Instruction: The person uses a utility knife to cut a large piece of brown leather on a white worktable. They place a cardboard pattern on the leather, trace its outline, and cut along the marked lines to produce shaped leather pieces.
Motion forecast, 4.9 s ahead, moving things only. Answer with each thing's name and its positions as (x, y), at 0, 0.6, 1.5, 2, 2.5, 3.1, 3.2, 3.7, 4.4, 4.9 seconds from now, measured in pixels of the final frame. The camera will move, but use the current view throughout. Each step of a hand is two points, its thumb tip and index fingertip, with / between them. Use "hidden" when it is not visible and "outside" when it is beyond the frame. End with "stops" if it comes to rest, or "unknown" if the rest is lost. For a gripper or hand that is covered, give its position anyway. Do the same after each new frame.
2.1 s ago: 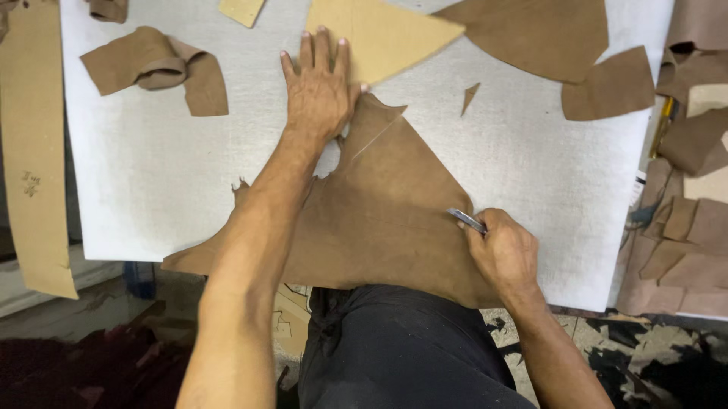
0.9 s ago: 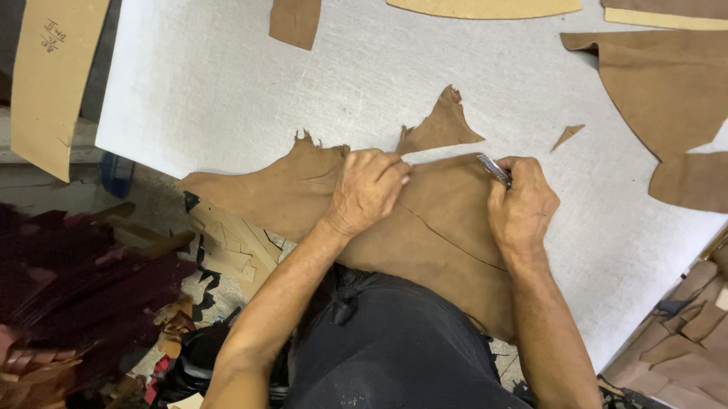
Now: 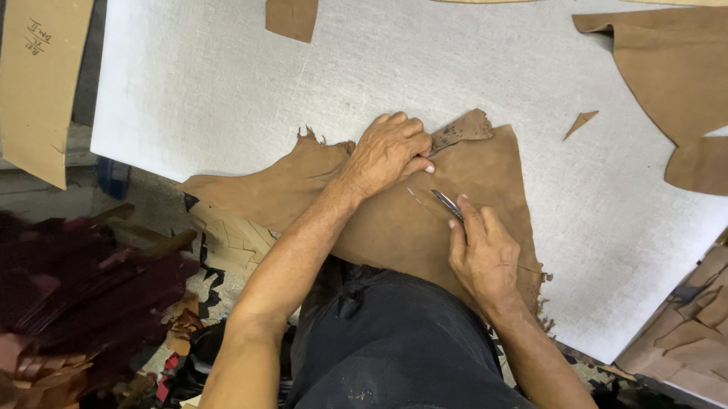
large brown leather hide: (381, 227) (380, 230) (356, 235) stops
silver utility knife: (450, 206) (424, 198) (684, 223) stops
triangular brown leather piece: (478, 182) (478, 182) (536, 134) (559, 84) (529, 109) (529, 109) (529, 109) (487, 160) (502, 172) outside
triangular brown leather piece with pale back: (673, 62) (673, 62) (673, 62) (674, 60) (580, 189) (457, 165) (455, 167) (534, 101) (521, 166) outside
left hand: (434, 171)/(422, 156) (442, 177)/(424, 160) (566, 84)/(546, 82) (489, 126)/(483, 54) (489, 191)/(497, 133) (439, 135)/(434, 116) (438, 132)/(436, 126) (448, 109)/(467, 115) (498, 132)/(532, 110) (721, 307)/outside
right hand: (452, 223)/(461, 200) (434, 219)/(428, 195) (542, 197)/(558, 191) (684, 106)/(690, 119) (608, 211)/(610, 203) (506, 187)/(517, 177) (487, 204)/(501, 201) (592, 128)/(589, 131) (569, 202)/(592, 209) outside

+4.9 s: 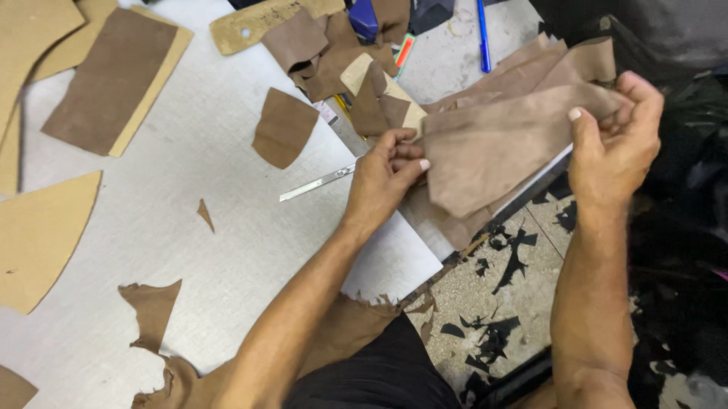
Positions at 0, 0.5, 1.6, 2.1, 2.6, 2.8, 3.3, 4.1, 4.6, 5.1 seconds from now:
large brown leather hide: (330, 341) (330, 341) (330, 341) (293, 319) (242, 301) (226, 312) (283, 312) (310, 351) (253, 292) (240, 304)
triangular cardboard pattern: (40, 239) (40, 239) (53, 213) outside outside outside hidden hidden hidden hidden
triangular brown leather piece with pale back: (500, 145) hidden hidden hidden hidden hidden (449, 171) stops
left hand: (425, 163)/(416, 139) (132, 383)/(132, 369) (75, 254)/(32, 237) outside/(1, 397) outside outside outside outside (80, 267)/(54, 271) outside
right hand: (579, 119)/(619, 90) (342, 249)/(336, 236) (352, 239)/(364, 238) (247, 351)/(240, 339) (229, 306)/(229, 301) (222, 326)/(215, 316) (376, 225)/(382, 192) (433, 200)/(447, 202) (235, 156)/(257, 151) (448, 201)/(460, 190)

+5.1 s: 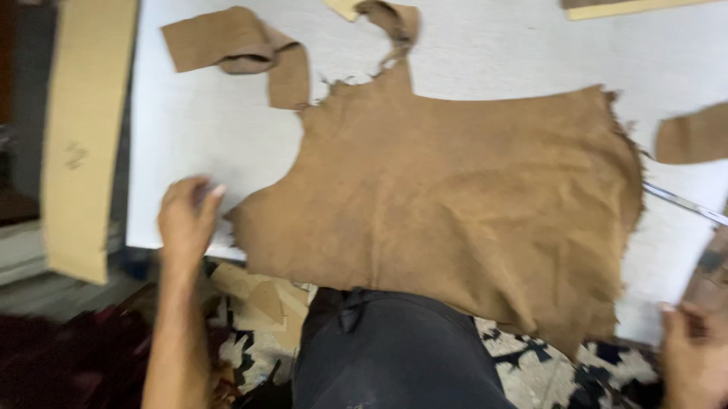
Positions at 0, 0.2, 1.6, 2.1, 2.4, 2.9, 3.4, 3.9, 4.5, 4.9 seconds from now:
large brown leather hide: (438, 199) (441, 198) (429, 219) (405, 210) (390, 204) (410, 213) stops
left hand: (222, 186)/(205, 178) (255, 225)/(237, 233) (339, 200)/(322, 168) (549, 261)/(551, 201) (531, 268)/(551, 216) (367, 174)/(345, 117) (370, 164)/(351, 111) (326, 142)/(324, 111) (234, 131)/(272, 107) (248, 136)/(282, 116)
right hand: (660, 299)/(672, 301) (599, 315)/(616, 324) (642, 280)/(662, 285) (634, 288)/(646, 289) (528, 240)/(538, 230) (500, 180)/(538, 137) (521, 174)/(572, 129) (530, 181)/(572, 141) (530, 184)/(573, 150) (550, 181)/(605, 144)

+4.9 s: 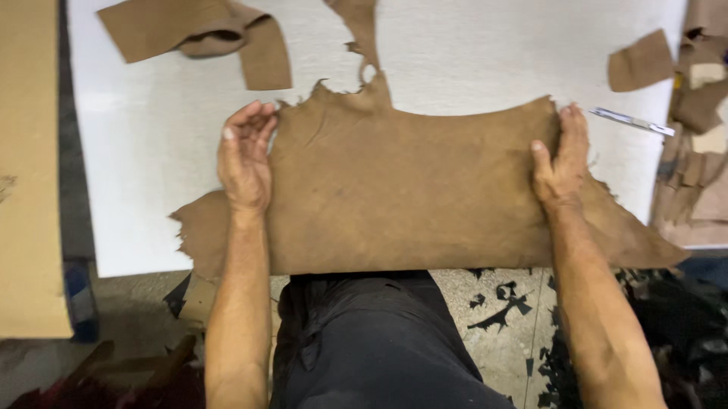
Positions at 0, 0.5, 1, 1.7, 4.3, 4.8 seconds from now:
left hand: (225, 123)/(256, 100) (292, 131)/(296, 117) (276, 121)/(274, 98) (303, 119)/(273, 89) unknown
right hand: (527, 129)/(566, 88) (605, 122)/(596, 87) (514, 134)/(533, 105) (511, 78)/(549, 45) (531, 129)/(565, 105) (525, 112)/(554, 91)

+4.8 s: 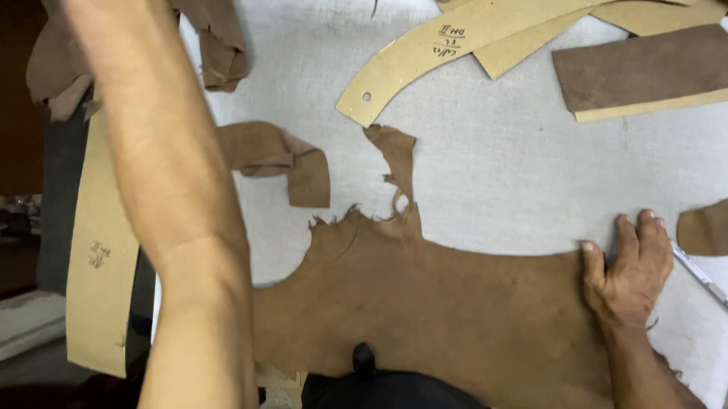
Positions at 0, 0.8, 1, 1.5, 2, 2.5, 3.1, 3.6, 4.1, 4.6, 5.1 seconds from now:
long tapered cardboard pattern: hidden (342, 294) (408, 306) (454, 290) (476, 311) (486, 289) (452, 237) (543, 256) (409, 324) (427, 322) (412, 268)
right hand: (583, 240)/(623, 223) (581, 360)/(580, 328) (592, 386)/(596, 359) (627, 353)/(632, 336) (648, 317)/(661, 308) (660, 327)/(669, 317) (606, 338)/(614, 329) (533, 352)/(531, 343) (583, 352)/(582, 328) (603, 357)/(613, 338) (561, 385)/(570, 351)

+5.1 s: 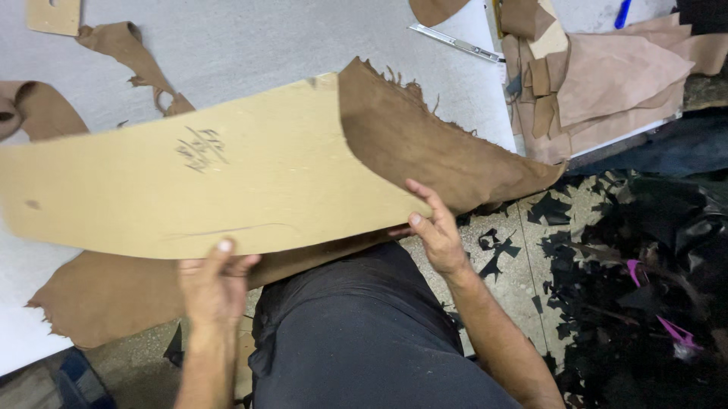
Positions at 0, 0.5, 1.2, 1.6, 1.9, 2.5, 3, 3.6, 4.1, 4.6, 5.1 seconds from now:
large brown leather hide: (375, 170) (375, 170) (375, 170) (375, 170) (375, 170) (224, 177) (216, 169) (230, 196) (232, 191) (205, 156) (205, 156)
long tapered cardboard pattern: (210, 176) (320, 174) (303, 192) (300, 202) (307, 196) (307, 196) (301, 186) (491, 146) (528, 180) (382, 142) (265, 171)
left hand: (228, 241)/(219, 222) (230, 263)/(237, 257) (180, 309)/(157, 304) (169, 300)/(144, 294) (100, 236)/(60, 236) (47, 246)/(26, 259) (14, 212)/(7, 209) (25, 210)/(22, 211) (13, 210)/(14, 213) (42, 253)/(30, 246) (104, 255)/(47, 253)
right hand: (411, 213)/(410, 183) (469, 158)/(475, 142) (441, 118)/(445, 109) (446, 139)/(458, 123) (296, 102)/(291, 69) (150, 82)/(152, 79) (243, 219)/(219, 170) (484, 155)/(476, 147) (563, 219)/(564, 204) (435, 157)/(428, 143) (321, 179)/(318, 177)

